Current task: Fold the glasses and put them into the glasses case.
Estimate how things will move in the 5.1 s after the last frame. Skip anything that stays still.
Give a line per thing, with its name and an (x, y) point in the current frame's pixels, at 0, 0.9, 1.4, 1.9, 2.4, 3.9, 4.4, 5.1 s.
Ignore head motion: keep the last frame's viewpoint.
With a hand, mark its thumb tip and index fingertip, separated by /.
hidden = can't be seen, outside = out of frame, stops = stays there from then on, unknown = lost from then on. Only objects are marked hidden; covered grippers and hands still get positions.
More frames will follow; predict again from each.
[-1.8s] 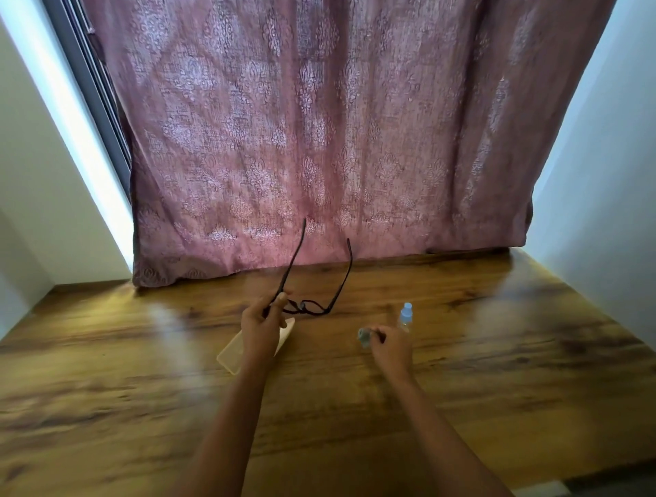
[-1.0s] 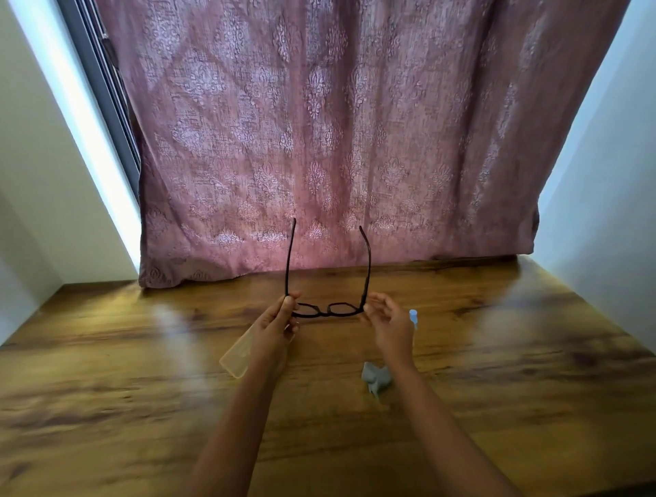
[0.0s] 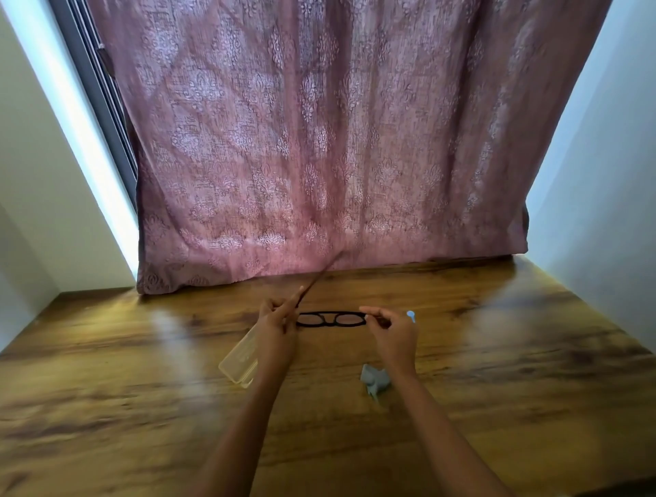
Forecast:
black-framed glasses: (330, 319) (342, 315) (344, 315) (332, 318) (314, 327) (288, 379) stops
translucent plastic glasses case: (248, 355) (248, 355) (248, 355) (260, 349) (254, 351) (288, 370) (294, 363) (294, 363)
left hand: (294, 311)/(298, 290) (308, 308)/(312, 300) (309, 305)/(315, 313) (263, 329)/(254, 328) (244, 376)/(236, 389) (249, 388)/(254, 376) (253, 385)/(253, 374) (254, 384)/(255, 377)
right hand: (369, 314)/(362, 306) (378, 307)/(373, 297) (377, 306)/(371, 297) (366, 310)/(363, 303) (350, 319)/(347, 313) (323, 367)/(326, 366) stops

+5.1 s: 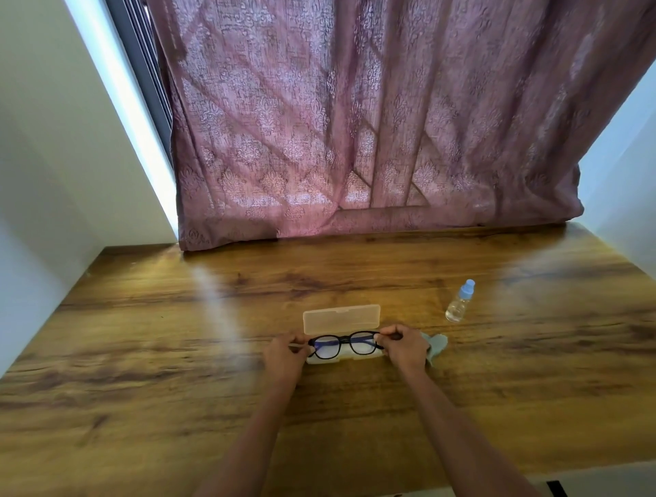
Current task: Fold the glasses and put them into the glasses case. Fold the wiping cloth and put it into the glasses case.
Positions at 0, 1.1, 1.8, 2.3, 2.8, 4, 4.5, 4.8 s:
black-framed glasses: (344, 344) (344, 339) (356, 329) stops
gray-green wiping cloth: (436, 346) (436, 346) (436, 346) (436, 346) (438, 348) (460, 227) (465, 242) (443, 224)
left hand: (309, 345)/(308, 338) (309, 341)/(307, 337) (352, 306)/(347, 295) (423, 315)/(420, 307) (428, 328)/(431, 320) (444, 201)/(442, 216) (437, 202)/(442, 199) (426, 191)/(431, 193)
right hand: (375, 336)/(378, 333) (382, 337)/(379, 326) (430, 319)/(425, 317) (465, 336)/(460, 334) (445, 337)/(440, 336) (437, 184)/(426, 184) (430, 187)/(421, 168) (442, 178)/(425, 203)

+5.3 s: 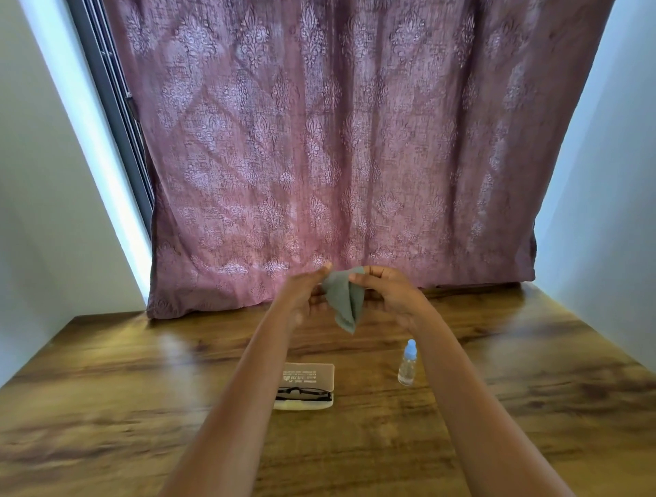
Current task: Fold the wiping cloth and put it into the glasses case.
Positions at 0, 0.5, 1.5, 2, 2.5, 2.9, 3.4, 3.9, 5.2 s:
gray-green wiping cloth: (344, 296) (352, 293) (354, 293) (347, 281) (349, 283) (354, 289) (352, 290) (357, 294) (359, 284)
left hand: (332, 268)/(334, 278) (342, 286)/(344, 271) (342, 283)/(341, 275) (343, 267)/(348, 270) (349, 283)/(352, 279) (350, 290)/(350, 288) (345, 298)/(344, 293) (336, 297)/(350, 291) (347, 280)/(345, 276)
right hand: (348, 278)/(347, 279) (357, 278)/(364, 266) (362, 282)/(359, 270) (364, 265)/(362, 267) (362, 267)/(353, 282) (359, 281)/(362, 282) (361, 290)/(360, 283) (369, 290)/(365, 285) (370, 276)/(367, 276)

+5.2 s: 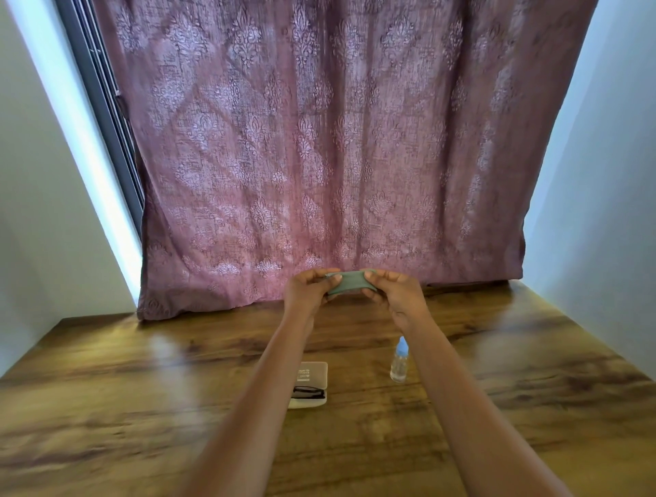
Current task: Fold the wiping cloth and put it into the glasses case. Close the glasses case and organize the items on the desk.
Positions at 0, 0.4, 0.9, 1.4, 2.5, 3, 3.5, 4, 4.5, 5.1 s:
translucent plastic glasses case: (304, 384) (304, 384) (304, 384) (304, 384) (291, 380) (292, 379) (293, 379) (296, 379) (298, 382) (301, 373)
gray-green wiping cloth: (352, 282) (351, 281) (344, 288) (323, 313) (302, 369) (290, 384) (298, 384) (298, 384) (300, 384) hidden
left hand: (340, 278)/(338, 274) (335, 276)/(330, 277) (306, 287)/(299, 285) (261, 336)/(259, 341) (263, 366)/(263, 361) (264, 368)/(264, 362) (264, 367)/(263, 360) (262, 360)/(264, 364) (265, 354)/(268, 371) (274, 368)/(273, 366)
right hand: (363, 274)/(360, 274) (363, 271)/(360, 269) (347, 278)/(347, 276) (326, 305)/(325, 302) (304, 359)/(305, 358) (303, 375)/(305, 375) (316, 376)/(333, 366) (330, 372)/(336, 359) (334, 356)/(331, 358) (326, 365)/(333, 373)

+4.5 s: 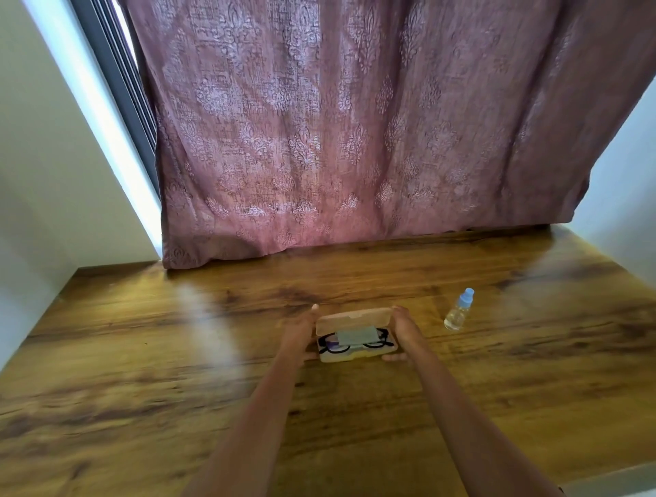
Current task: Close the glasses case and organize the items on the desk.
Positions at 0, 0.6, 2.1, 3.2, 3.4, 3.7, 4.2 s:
translucent plastic glasses case: (356, 334) (358, 325) (364, 363) (358, 366) stops
small clear bottle with blue cap: (459, 309) (459, 309) (459, 309) (459, 309) (459, 309) (460, 309) (437, 330)
left hand: (318, 307)/(319, 323) (329, 321)/(325, 318) (333, 363)/(324, 353) (431, 305)/(430, 293) (446, 312)/(441, 296) (453, 315)/(452, 301) (426, 333)/(426, 321)
right hand: (391, 308)/(386, 309) (383, 317)/(385, 323) (395, 351)/(400, 342) (478, 320)/(477, 308) (471, 319)/(471, 303) (464, 320)/(465, 302) (443, 341)/(441, 319)

